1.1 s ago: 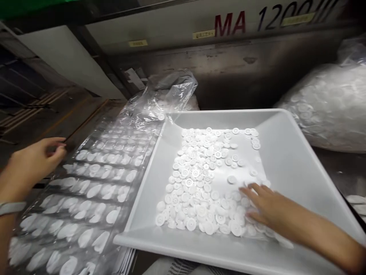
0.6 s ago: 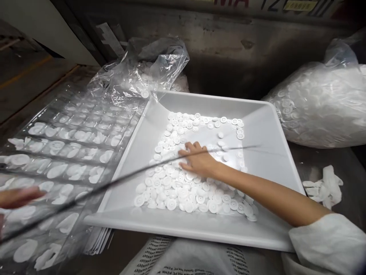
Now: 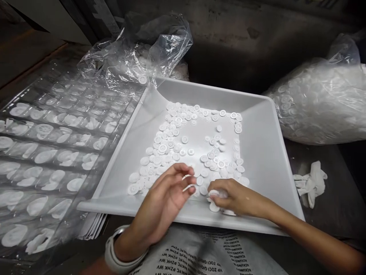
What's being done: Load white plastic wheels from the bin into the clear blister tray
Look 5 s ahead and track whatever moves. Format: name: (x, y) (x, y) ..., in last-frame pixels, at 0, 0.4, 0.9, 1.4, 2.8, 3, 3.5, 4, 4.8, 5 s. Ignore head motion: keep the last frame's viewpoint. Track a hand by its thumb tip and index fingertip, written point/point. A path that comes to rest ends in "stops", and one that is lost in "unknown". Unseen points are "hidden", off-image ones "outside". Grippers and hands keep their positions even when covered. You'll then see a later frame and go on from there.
handful of white plastic wheels: (216, 199) (213, 184) (212, 188) (220, 191) (221, 199) (221, 192) (222, 190) stops
left hand: (187, 175)/(191, 171) (206, 171)/(218, 163) (208, 170)/(218, 159) (214, 174)/(235, 167) (223, 184)/(240, 169) (220, 182)/(235, 166) (220, 182)/(228, 165) (217, 182)/(226, 164) (216, 181)/(226, 160) (216, 181)/(225, 160)
right hand: (212, 196)/(211, 200) (213, 191)/(205, 183) (222, 187)/(215, 173) (231, 168)/(230, 166) (233, 187)/(227, 179) (245, 180)/(240, 175) (244, 180)/(244, 175) (244, 184)/(243, 174) (238, 203)/(227, 196) (239, 204)/(231, 188)

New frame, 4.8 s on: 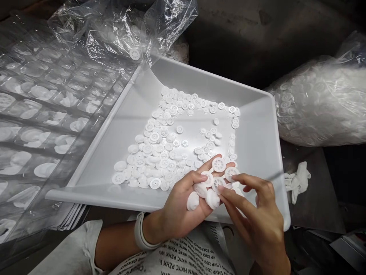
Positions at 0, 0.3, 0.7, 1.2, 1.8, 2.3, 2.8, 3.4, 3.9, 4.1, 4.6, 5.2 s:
left hand: (209, 175)/(222, 154) (210, 175)/(220, 154) (208, 174)/(220, 155) (207, 172)/(218, 153) (206, 174)/(218, 154) (207, 173)/(217, 157) (206, 172)/(217, 156) (205, 168)/(221, 156) (207, 170)/(225, 158) (206, 173)/(222, 158) (205, 174)/(222, 158) (204, 169)/(218, 155)
right hand: (230, 199)/(220, 191) (230, 199)/(226, 183) (239, 205)/(229, 194) (238, 206)/(230, 198) (239, 204)/(232, 197) (238, 201)/(231, 188) (263, 189)/(260, 190) (224, 198)/(218, 183) (212, 203)/(207, 188) (214, 204)/(209, 190) (210, 206)/(207, 196) (215, 208)/(215, 195)

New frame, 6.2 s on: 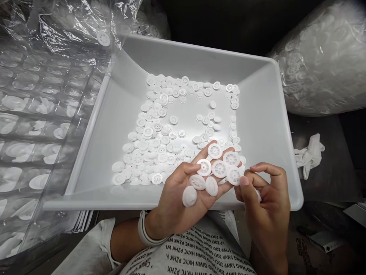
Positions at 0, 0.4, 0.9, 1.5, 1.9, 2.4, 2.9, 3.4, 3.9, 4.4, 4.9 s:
handful of white plastic wheels: (214, 173) (213, 172) (213, 173) (213, 174) (209, 171) (208, 169) (209, 169) (209, 169) (214, 167) (213, 166) (212, 165)
left hand: (204, 163)/(217, 141) (202, 162)/(212, 142) (202, 161)/(214, 141) (202, 163)/(213, 140) (199, 161)/(211, 141) (199, 161)/(213, 138) (200, 159)/(212, 138) (200, 159)/(211, 138) (200, 160)/(211, 140) (201, 160)/(208, 138) (202, 161)/(203, 137)
right hand: (244, 180)/(252, 174) (230, 205)/(234, 200) (235, 181)/(245, 169) (228, 183)/(234, 182) (253, 187)/(248, 186) (238, 192)/(238, 179) (243, 190)/(235, 177) (237, 189)/(234, 177) (199, 202)/(197, 191) (216, 186)/(221, 188) (218, 186)/(222, 176)

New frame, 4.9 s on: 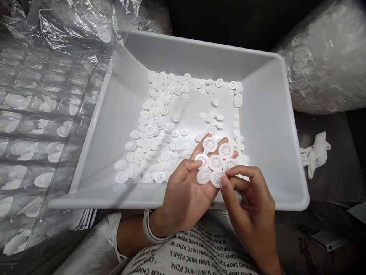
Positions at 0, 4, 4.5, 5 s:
left hand: (205, 160)/(207, 135) (205, 161)/(213, 137) stops
right hand: (222, 185)/(226, 175) (235, 222)/(232, 218) (220, 196)/(215, 184) (226, 198)/(221, 185)

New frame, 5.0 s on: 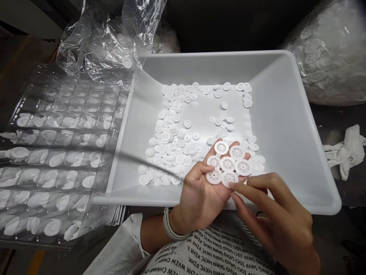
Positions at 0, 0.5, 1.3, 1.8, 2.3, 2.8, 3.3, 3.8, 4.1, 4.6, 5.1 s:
handful of white plastic wheels: (228, 164) (267, 180) (254, 167) (269, 162) (261, 165) (259, 168) (258, 185) (260, 187) (259, 187) (260, 187) (256, 178)
small stack of white plastic wheels: hidden hidden hidden (239, 169) (236, 166) (221, 167) (49, 174) hidden hidden hidden (99, 106)
left hand: (218, 164)/(225, 139) (284, 202)/(285, 145) (232, 163)/(217, 133) (228, 154)/(232, 139) (227, 157)/(230, 143) (221, 153)/(222, 150) (63, 148)/(75, 168) (116, 99)/(111, 93) (114, 101)/(108, 95) (113, 99)/(109, 91) (110, 106)/(109, 98)
right hand: (241, 196)/(235, 183) (272, 156)/(250, 127) (279, 150)/(263, 146) (296, 155)/(279, 171) (275, 155)/(271, 162) (265, 148)/(266, 154) (256, 161)/(258, 169) (255, 162)/(256, 170) (254, 164)/(255, 171) (255, 165)/(255, 170) (258, 160)/(256, 161)

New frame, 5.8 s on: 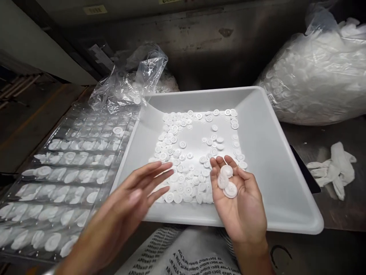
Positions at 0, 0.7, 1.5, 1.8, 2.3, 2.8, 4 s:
handful of white plastic wheels: (226, 180) (211, 172) (203, 187) (204, 182) (208, 183) (206, 184) (209, 186)
left hand: (142, 169)/(154, 156) (215, 170)/(216, 156) (201, 172)/(208, 159) (200, 173)/(208, 161) (201, 176)/(211, 163) (194, 171)/(209, 161) (198, 172)/(212, 160)
right hand: (237, 166)/(229, 158) (219, 177)/(219, 158) (209, 211)/(205, 199) (227, 192)/(216, 182) (226, 202)/(213, 200) (228, 208)/(217, 202) (241, 174)/(243, 167)

